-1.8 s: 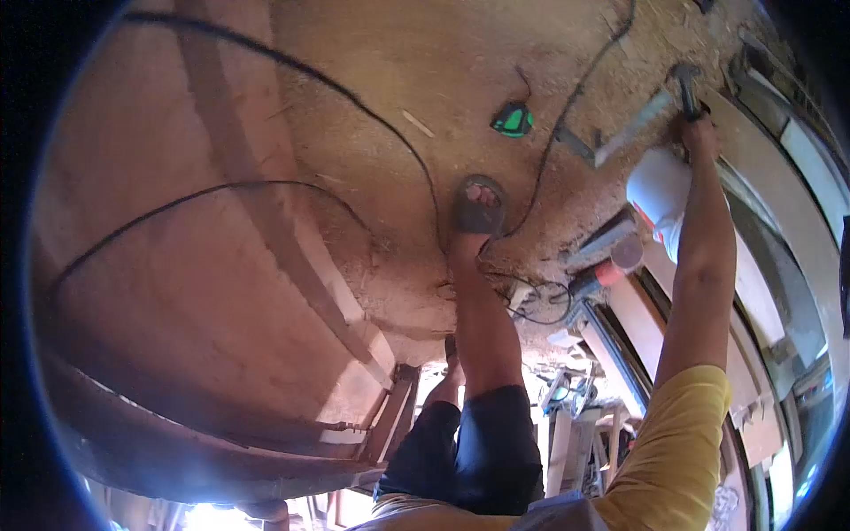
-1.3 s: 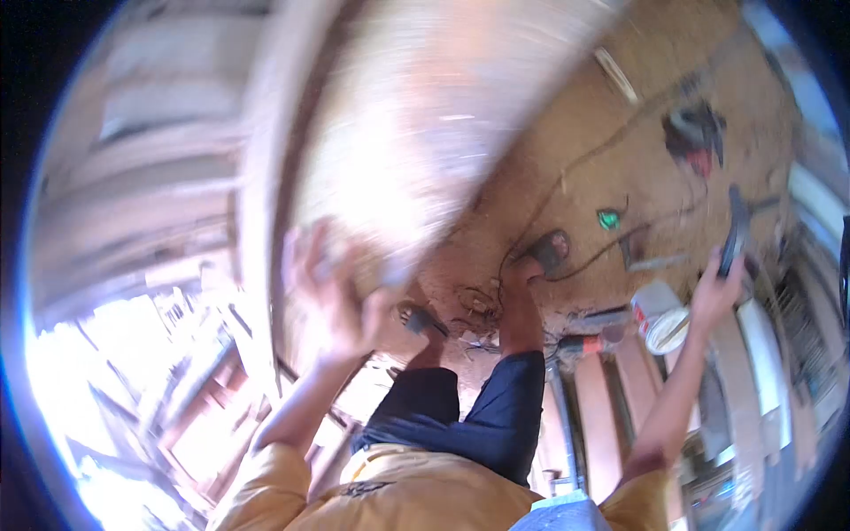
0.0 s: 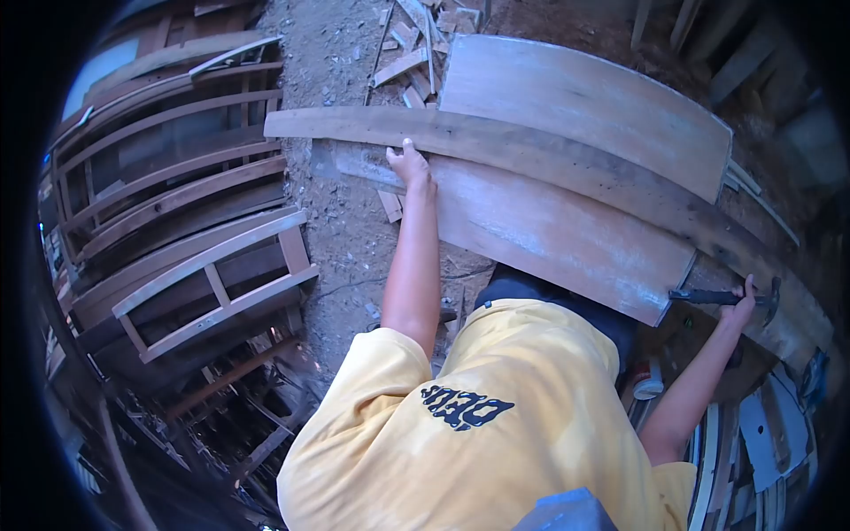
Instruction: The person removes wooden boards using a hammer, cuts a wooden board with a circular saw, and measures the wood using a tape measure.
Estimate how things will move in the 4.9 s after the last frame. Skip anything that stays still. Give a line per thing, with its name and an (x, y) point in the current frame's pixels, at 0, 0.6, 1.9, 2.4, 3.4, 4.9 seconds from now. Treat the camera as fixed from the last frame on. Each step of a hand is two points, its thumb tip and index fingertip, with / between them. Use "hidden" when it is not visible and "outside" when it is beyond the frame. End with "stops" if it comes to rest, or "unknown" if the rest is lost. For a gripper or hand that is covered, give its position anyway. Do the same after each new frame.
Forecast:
claw hammer with black handle: (728, 299) (741, 295) (725, 317) stops
long narrow wooden plank: (571, 162) (667, 201) (641, 209) (586, 187) (631, 201) (584, 183)
left hand: (407, 139)/(394, 141) (411, 137)/(411, 140) (419, 143)/(386, 133) (418, 153)/(379, 154) stops
right hand: (750, 273)/(750, 281) (757, 272)/(757, 282) (748, 298)/(743, 302) (746, 292)/(742, 299) (743, 288)/(743, 291) (740, 291)/(737, 293)

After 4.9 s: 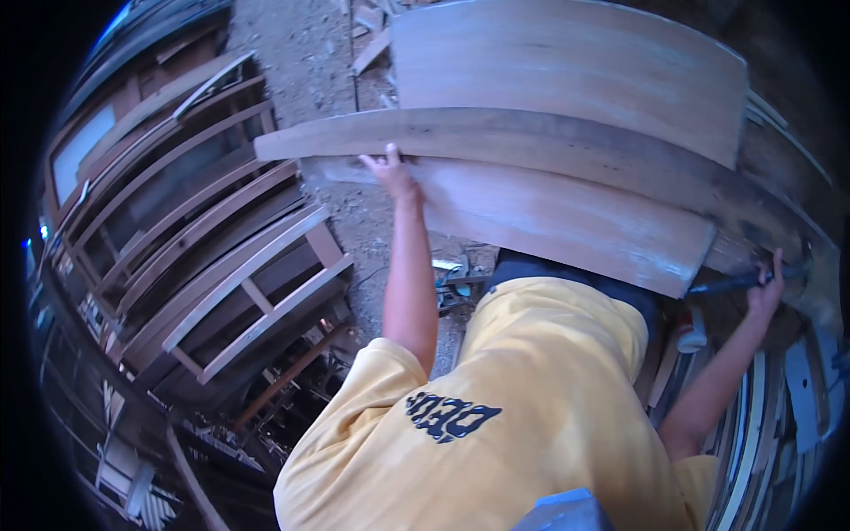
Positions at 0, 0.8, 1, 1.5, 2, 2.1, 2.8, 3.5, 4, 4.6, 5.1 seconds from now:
claw hammer with black handle: (754, 279) (756, 281) (756, 281) (756, 281) (754, 279) (754, 279) (779, 317) (720, 258) (721, 253) (726, 230) (746, 243)
long narrow wooden plank: (578, 147) (577, 145) (580, 146) (579, 146) (634, 163) (636, 164) (682, 176) stops
left hand: (392, 145)/(360, 154) (390, 144)/(362, 151) (389, 144)/(363, 149) (389, 144)/(361, 150) (388, 142)/(367, 138) (388, 143)/(364, 141) (394, 138)/(358, 145) (656, 118)/(649, 71) (656, 124)/(650, 75) unknown
right hand: (776, 252)/(773, 254) (778, 253)/(777, 261) (778, 252)/(776, 256) (777, 253)/(775, 258) (775, 251)/(774, 257) (775, 251)/(774, 256) (789, 298)/(793, 298) (703, 273)/(716, 257) (705, 276)/(724, 254) (719, 275)/(729, 245) (730, 267)/(745, 242)

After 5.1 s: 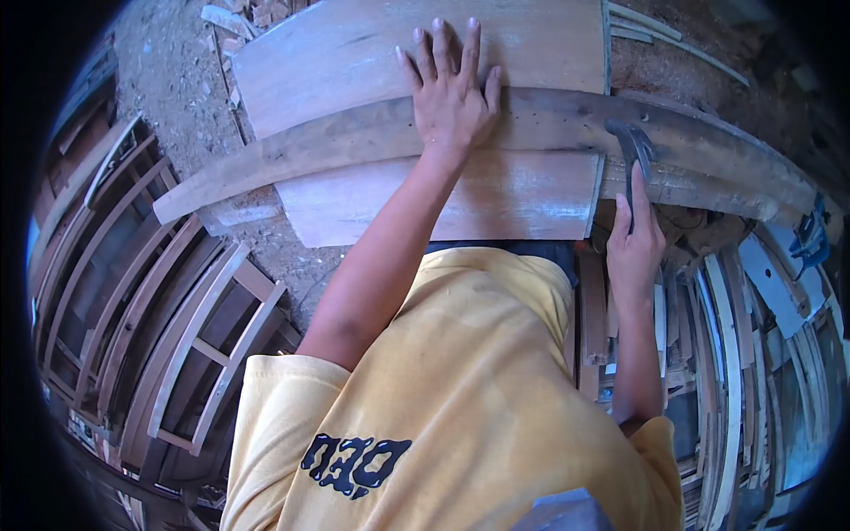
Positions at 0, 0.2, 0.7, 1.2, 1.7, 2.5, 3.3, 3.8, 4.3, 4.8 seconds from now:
claw hammer with black handle: (634, 166) (626, 180) (648, 176) (568, 142) (559, 135) (505, 165) (510, 148) (477, 143) (405, 139) (307, 134)
long narrow wooden plank: (534, 118) (534, 118) (534, 118) (396, 127) (382, 132) (440, 121) (410, 126) (379, 127) stops
left hand: (500, 70)/(474, 22) (501, 71)/(476, 23) (398, 112)/(366, 97) (257, 179)/(243, 197) (258, 179)/(243, 197) (256, 172)/(242, 177) (258, 175)/(242, 178) (257, 174)/(240, 178) (262, 173)/(243, 174) (260, 171)/(243, 166)
right hand: (621, 196)/(632, 166) (613, 212)/(628, 184) (629, 202)/(655, 174) (541, 186)/(551, 163) (528, 181)/(534, 141) (500, 198)/(500, 163) (492, 190)/(491, 153) (457, 188)/(447, 147) (388, 187)/(348, 158) (308, 182)/(263, 182)

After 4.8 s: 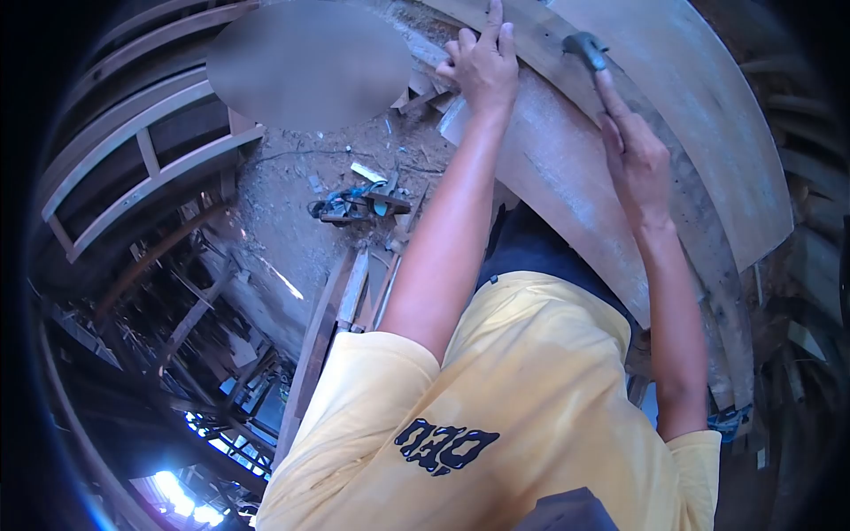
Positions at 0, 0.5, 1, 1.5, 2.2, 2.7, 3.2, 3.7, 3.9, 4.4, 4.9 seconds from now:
claw hammer with black handle: (596, 69) (604, 78) (661, 279) (573, 357) (586, 354) (621, 329) stops
left hand: (513, 27)/outside (512, 27)/outside (583, 59)/(581, 27) (673, 153)/(672, 129) (665, 288)/(693, 276) (649, 376)/(665, 368) (675, 369)/(696, 364) (652, 320)/(686, 311) (659, 323)/(686, 314) (698, 351)/(718, 335) (700, 354)/(718, 337)
right hand: (604, 123)/(606, 78) (609, 135)/(621, 103) (668, 329)/(687, 320) (564, 369)/(558, 367) (601, 367)/(602, 364) (585, 350)/(588, 344) (574, 361)/(575, 353) (615, 380)/(615, 372) (627, 380)/(629, 374) (635, 330)/(634, 325) (653, 323)/(657, 324)

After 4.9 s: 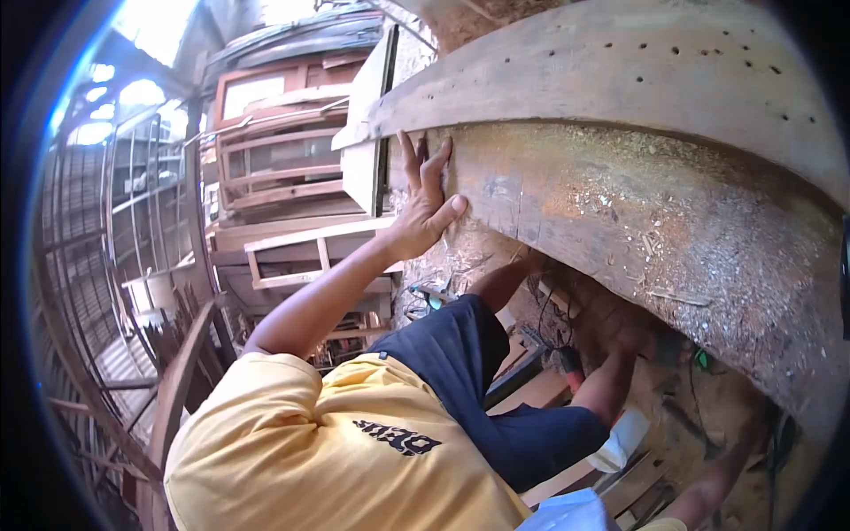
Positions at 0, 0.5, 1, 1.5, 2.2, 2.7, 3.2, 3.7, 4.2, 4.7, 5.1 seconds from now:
red circular saw: (770, 431) (723, 479) (369, 477) (268, 83) (323, 87) (337, 88) (341, 86) stops
left hand: (470, 198)/(449, 138) (480, 203)/(456, 139) (475, 207)/(475, 149) (358, 150)/(352, 152) (354, 149)/(347, 152) (355, 150)/(348, 153) (351, 144)/(342, 149) unknown
right hand: (757, 408)/(768, 409) (716, 483)/(741, 479) (351, 514)/(376, 523) (229, 108)/(235, 89) (320, 82)/(326, 72) (326, 83)/(332, 75) (329, 84)/(334, 76) (332, 87)/(338, 78) stops

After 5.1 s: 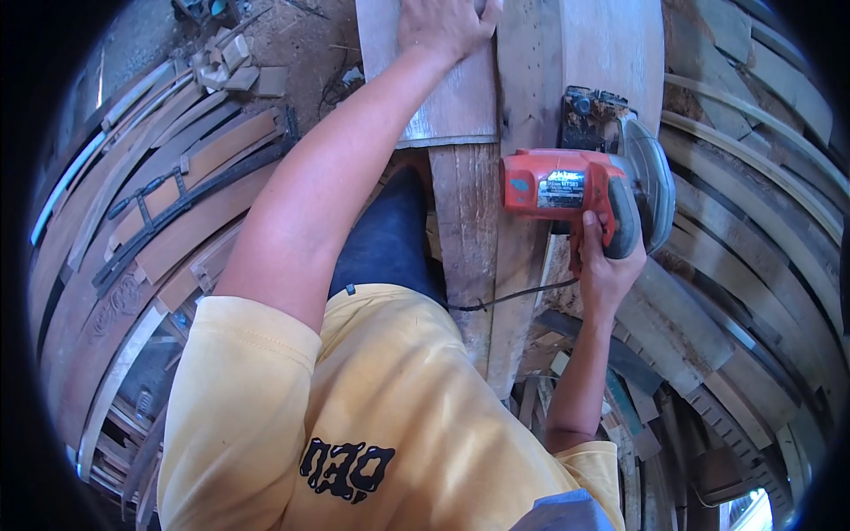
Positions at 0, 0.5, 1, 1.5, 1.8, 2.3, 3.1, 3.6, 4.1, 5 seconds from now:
red circular saw: (592, 182) (596, 168) (599, 159) (591, 204) (591, 187) (595, 165) (599, 136) (600, 114) (600, 91) (601, 45)
right hand: (588, 216)/(599, 218) (595, 201)/(606, 204) (598, 194)/(608, 195) (587, 240)/(599, 230) (587, 223)/(601, 220) (592, 201)/(607, 192) (602, 173)/(618, 159) (604, 150)/(618, 137) (607, 124)/(619, 113) (612, 76)/(625, 59)

